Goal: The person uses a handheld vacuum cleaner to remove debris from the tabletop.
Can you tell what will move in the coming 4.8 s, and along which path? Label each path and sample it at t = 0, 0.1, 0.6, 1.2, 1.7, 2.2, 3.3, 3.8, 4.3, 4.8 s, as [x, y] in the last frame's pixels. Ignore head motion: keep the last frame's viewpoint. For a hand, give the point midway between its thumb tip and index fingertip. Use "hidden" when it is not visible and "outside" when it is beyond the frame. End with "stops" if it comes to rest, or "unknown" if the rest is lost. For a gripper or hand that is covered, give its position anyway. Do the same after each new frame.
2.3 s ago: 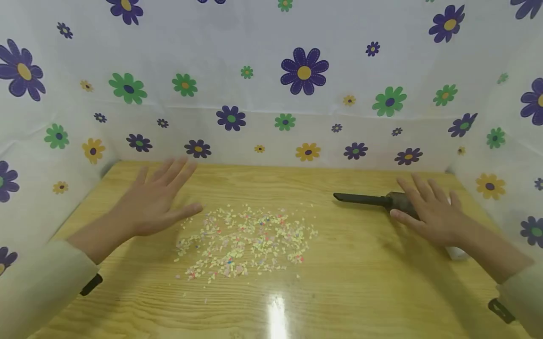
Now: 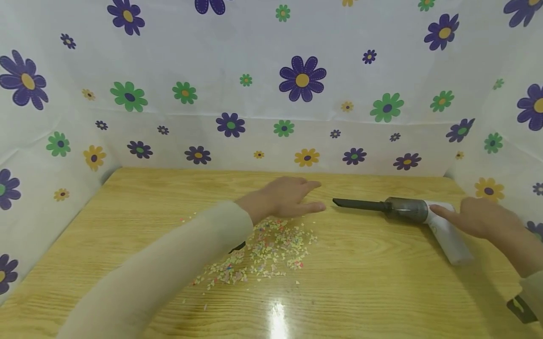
white handheld vacuum with black nozzle: [406, 210] [406, 210] [406, 210] [406, 210] [406, 208] [406, 208] [397, 195] [387, 186] [378, 178] [367, 182]
left hand: [311, 193] [314, 195] [326, 199] [324, 200] [324, 207] [326, 207] [315, 202] [305, 196] [293, 195] [279, 197]
right hand: [429, 214] [429, 216] [425, 220] [422, 223] [419, 224] [419, 228] [407, 214] [398, 204] [390, 193] [376, 188]

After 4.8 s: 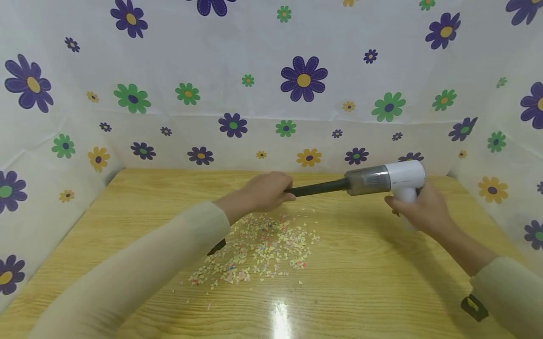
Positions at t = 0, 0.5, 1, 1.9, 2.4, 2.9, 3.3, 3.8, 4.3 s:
white handheld vacuum with black nozzle: [369, 181] [351, 185] [327, 193] [319, 189] [319, 191] [323, 192] [324, 191] [341, 189] [366, 185]
left hand: [281, 197] [267, 203] [244, 206] [236, 202] [238, 204] [240, 204] [243, 203] [262, 197] [287, 193]
right hand: [378, 187] [362, 198] [344, 195] [335, 207] [336, 211] [339, 211] [339, 208] [350, 201] [371, 197]

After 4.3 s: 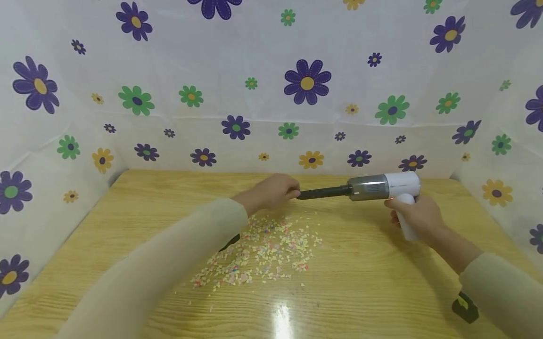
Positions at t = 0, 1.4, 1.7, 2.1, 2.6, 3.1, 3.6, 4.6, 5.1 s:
white handheld vacuum with black nozzle: [369, 187] [374, 187] [376, 190] [380, 192] [383, 197] [385, 202] [391, 206] [383, 204] [380, 202]
left hand: [289, 195] [301, 207] [303, 211] [306, 216] [308, 225] [309, 232] [314, 238] [306, 235] [305, 230]
right hand: [374, 200] [384, 199] [385, 200] [389, 202] [393, 205] [395, 208] [400, 211] [393, 212] [391, 209]

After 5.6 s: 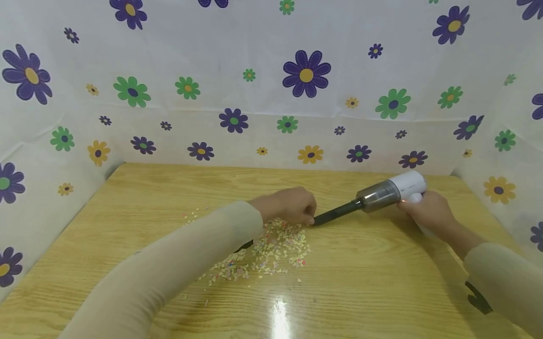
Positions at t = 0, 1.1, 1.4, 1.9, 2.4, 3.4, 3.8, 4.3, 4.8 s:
white handheld vacuum with black nozzle: [378, 196] [371, 189] [369, 189] [364, 188] [364, 191] [365, 195] [366, 196] [366, 198] [368, 202]
left hand: [301, 220] [294, 208] [293, 208] [290, 209] [289, 215] [290, 225] [291, 228] [292, 231] [294, 237]
right hand: [388, 204] [381, 200] [379, 200] [375, 199] [373, 200] [375, 203] stops

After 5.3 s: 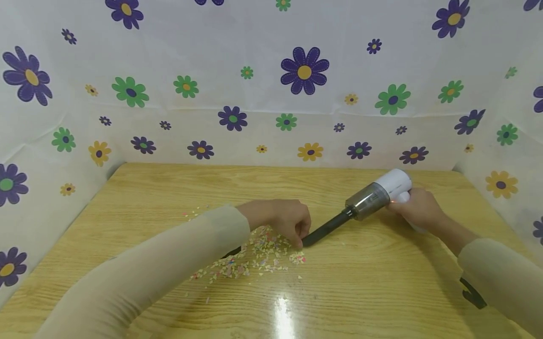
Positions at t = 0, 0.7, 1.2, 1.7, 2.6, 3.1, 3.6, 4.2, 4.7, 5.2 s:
white handheld vacuum with black nozzle: [367, 201] [362, 204] [359, 207] [360, 204] [359, 190] [358, 186] [353, 183] [351, 183] [350, 185] [350, 188]
left hand: [290, 240] [287, 242] [281, 246] [280, 239] [279, 212] [279, 205] [275, 201] [274, 202] [274, 206] [273, 213]
right hand: [376, 204] [372, 206] [370, 209] [370, 208] [371, 201] [368, 197] [364, 195] [363, 193] [362, 194] [362, 197]

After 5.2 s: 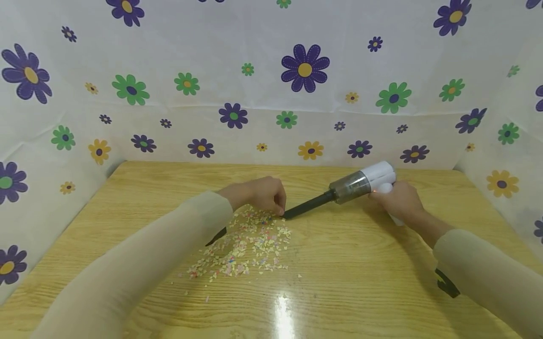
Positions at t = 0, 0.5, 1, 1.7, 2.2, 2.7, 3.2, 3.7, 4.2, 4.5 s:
white handheld vacuum with black nozzle: [350, 186] [352, 190] [353, 195] [352, 201] [352, 206] [352, 211] [353, 216] [349, 224] [348, 218] [349, 215]
left hand: [273, 211] [274, 218] [275, 225] [274, 237] [272, 244] [274, 254] [276, 264] [271, 273] [268, 259] [266, 253]
right hand: [362, 196] [363, 198] [364, 201] [363, 204] [363, 207] [363, 210] [364, 215] stops

